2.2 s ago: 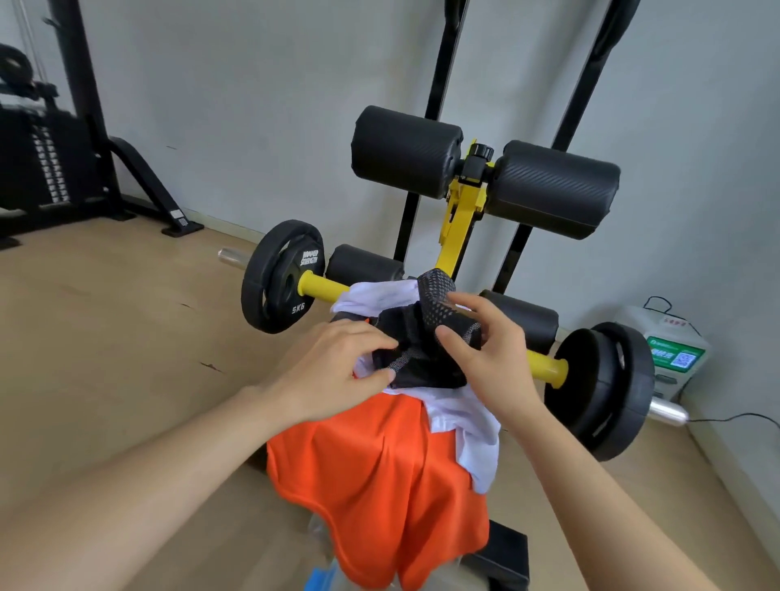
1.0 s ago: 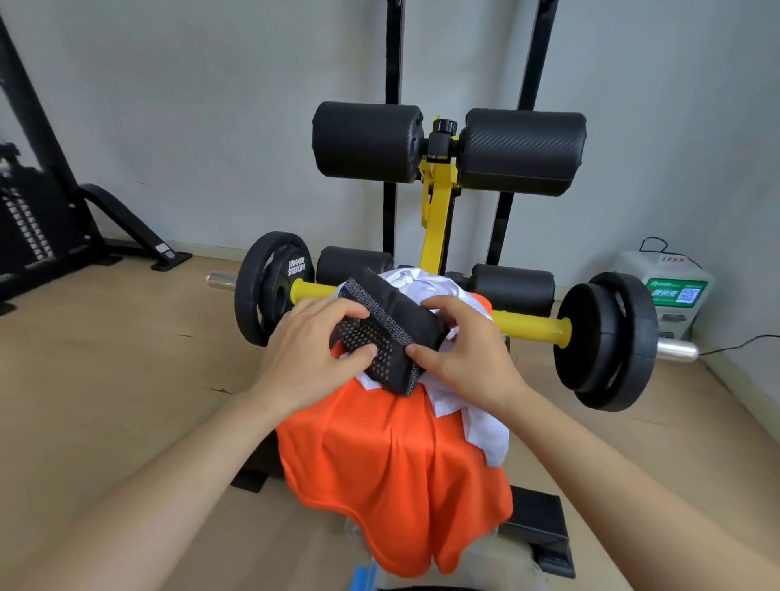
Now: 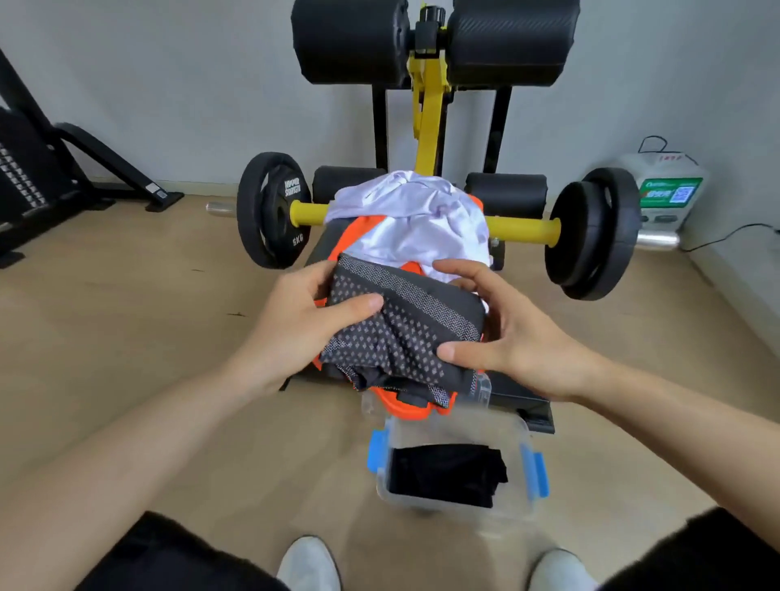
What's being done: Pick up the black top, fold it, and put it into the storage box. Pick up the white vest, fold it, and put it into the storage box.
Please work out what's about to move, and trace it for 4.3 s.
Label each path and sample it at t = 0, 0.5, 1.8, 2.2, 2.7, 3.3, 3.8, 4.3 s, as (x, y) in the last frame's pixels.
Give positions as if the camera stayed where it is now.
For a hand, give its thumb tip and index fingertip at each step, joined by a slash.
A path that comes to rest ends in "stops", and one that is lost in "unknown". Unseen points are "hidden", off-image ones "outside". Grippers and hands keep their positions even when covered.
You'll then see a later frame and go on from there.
black patterned top: (403, 331) (441, 462) (471, 460) (456, 461) stops
white vest: (414, 219) (414, 219) (414, 219) (414, 219) (428, 226) (448, 233) (458, 233) (419, 248)
left hand: (376, 304)/(375, 278) (431, 464)/(424, 438) (472, 478)/(485, 472) (485, 390)/(507, 380) (424, 253)/(407, 243) (430, 224)/(424, 230) (400, 195)/(414, 193) (360, 230)/(360, 206)
right hand: (441, 354)/(434, 277) (479, 474)/(478, 429) (526, 456)/(515, 444) (519, 363)/(511, 348) (466, 275)/(469, 242) (546, 187)/(540, 186) (570, 199)/(563, 191) (490, 289)/(492, 261)

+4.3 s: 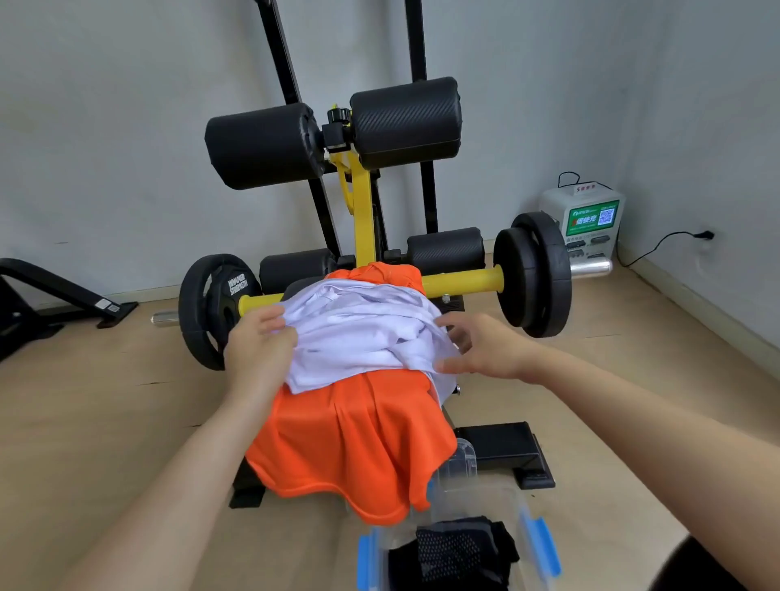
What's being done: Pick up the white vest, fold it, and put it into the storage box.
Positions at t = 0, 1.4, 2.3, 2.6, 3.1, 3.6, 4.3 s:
white vest: (363, 331) (407, 322) (399, 438) (402, 450) (397, 484) (376, 497) (371, 487)
left hand: (290, 335)/(288, 309) (386, 359)/(382, 315) (397, 419)/(381, 351) (370, 351)/(356, 379) (287, 327)/(307, 328) (261, 339)/(235, 389) (250, 379)/(253, 364)
right hand: (436, 366)/(433, 334) (468, 297)/(459, 296) (389, 343)/(380, 350) (421, 377)/(414, 359) (480, 392)/(494, 384) (468, 364)/(501, 365) (479, 310)/(482, 325)

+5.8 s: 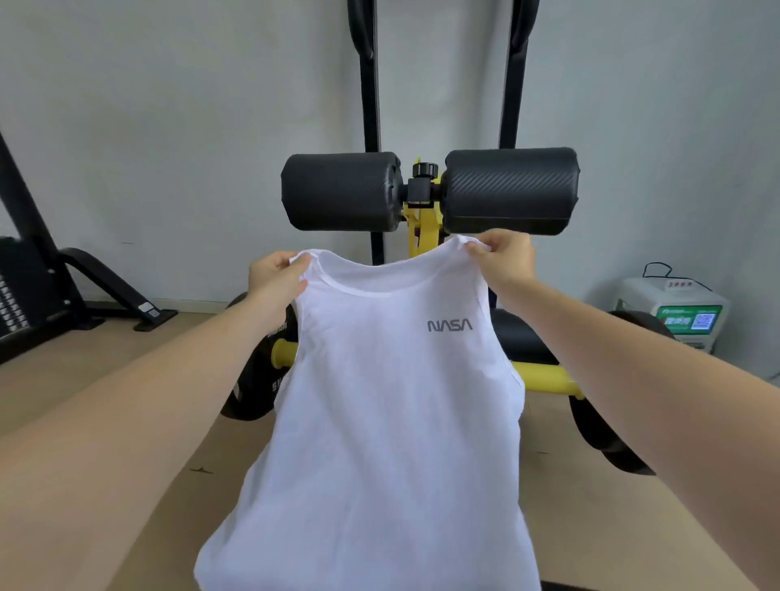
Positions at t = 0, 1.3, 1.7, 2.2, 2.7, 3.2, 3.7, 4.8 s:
white vest: (390, 426) outside (433, 569) (418, 576) outside outside outside outside
left hand: (308, 257)/(306, 259) outside/(404, 564) outside outside outside outside outside outside
right hand: (470, 243)/(467, 252) (554, 577)/(549, 570) outside outside outside outside outside outside

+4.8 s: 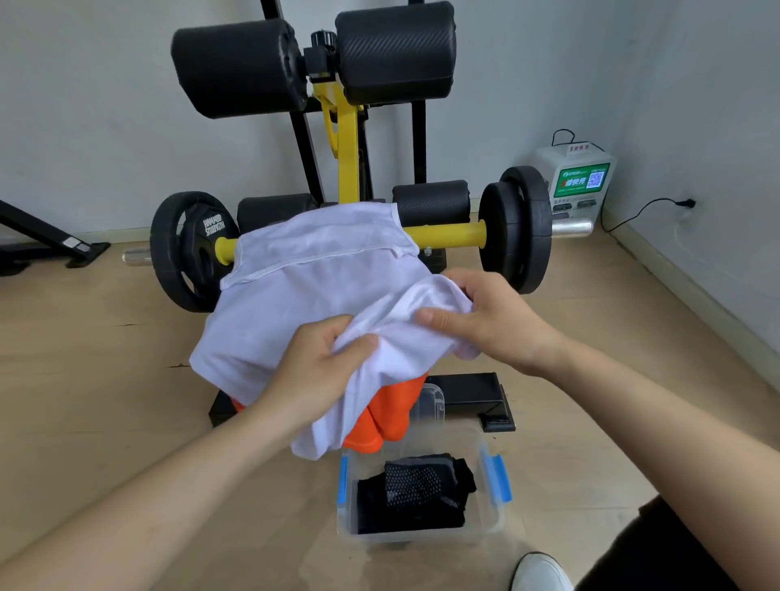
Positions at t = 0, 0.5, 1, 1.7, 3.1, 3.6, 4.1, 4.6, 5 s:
white vest: (327, 305) (327, 301) (331, 301) (307, 306) (286, 302) (291, 283) (308, 265) (320, 257) (328, 272)
left hand: (375, 337)/(353, 360) (298, 256)/(298, 266) (301, 238)/(295, 229) (235, 374)/(217, 356) (173, 295)/(175, 301) (208, 294)/(202, 275) (287, 338)/(272, 324) (254, 314)/(255, 312) (246, 366)/(259, 345)
right hand: (419, 307)/(435, 312) (409, 257)/(417, 264) (399, 243)/(398, 222) (266, 311)/(249, 296) (278, 238)/(278, 241) (321, 230)/(309, 214) (385, 306)/(390, 288) (415, 305)/(408, 292) (450, 298)/(432, 301)

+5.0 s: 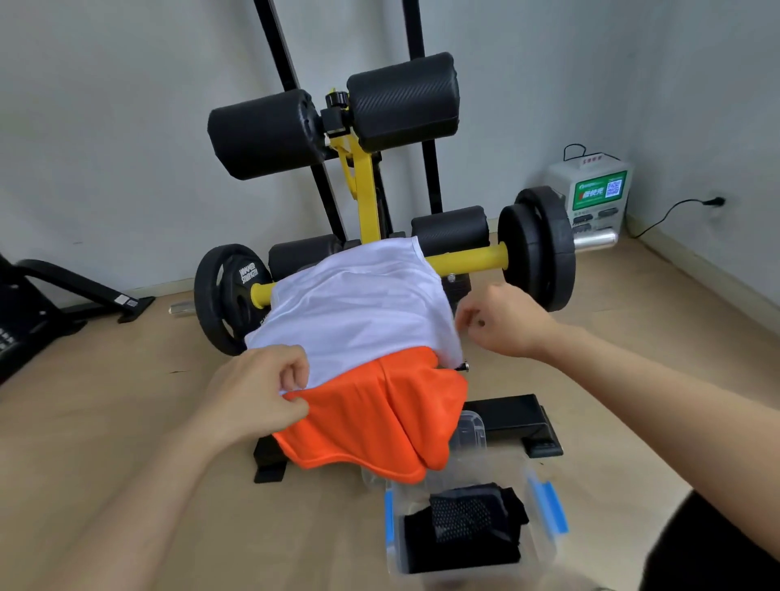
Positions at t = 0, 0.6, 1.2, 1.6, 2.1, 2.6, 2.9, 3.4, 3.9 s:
white vest: (360, 311) (354, 301) (353, 297) (359, 329) (359, 299) (364, 296) (364, 291) (366, 292) (355, 290)
left hand: (292, 406)/(302, 385) (325, 354)/(319, 359) (309, 351)/(308, 359) (290, 363)/(298, 367) (281, 272)/(290, 270) (290, 268)/(299, 261) (329, 301)/(331, 296) (342, 319)/(345, 314) (327, 320)/(327, 302)
right hand: (478, 324)/(461, 328) (441, 354)/(433, 331) (457, 299)/(449, 305) (461, 312)/(461, 318) (445, 244)/(438, 250) (441, 246)/(427, 239) (452, 295)/(459, 285) (473, 329)/(473, 322) (437, 288)/(433, 282)

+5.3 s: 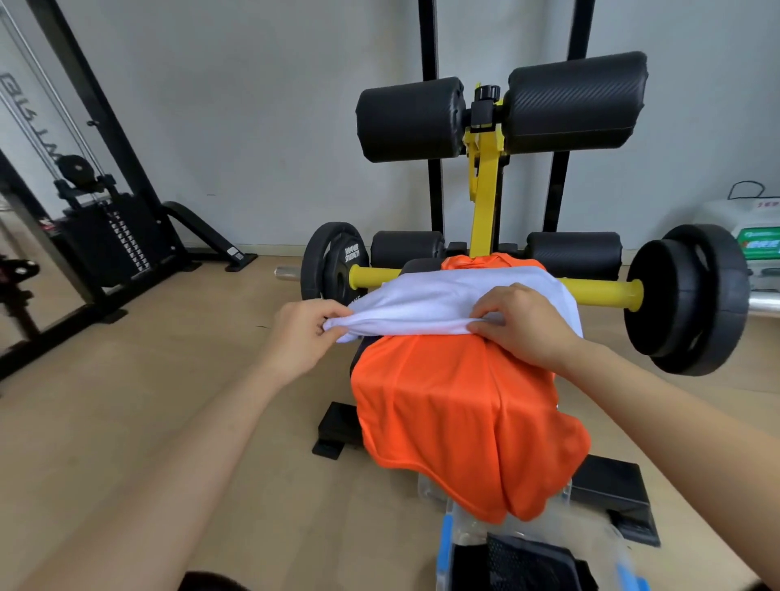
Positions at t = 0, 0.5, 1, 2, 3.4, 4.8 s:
white vest: (451, 302) (451, 304) (451, 299) (499, 304) (485, 293) (494, 294)
left hand: (329, 329)/(353, 323) (350, 349)/(354, 324) (328, 304)/(345, 295) (458, 324)/(454, 303) (489, 324)/(464, 322) (496, 329)/(507, 315)
right hand: (470, 325)/(472, 324) (466, 327)/(470, 324) (466, 326)/(470, 324) (576, 343)/(569, 352) (505, 315)/(511, 280) (545, 302)/(552, 310)

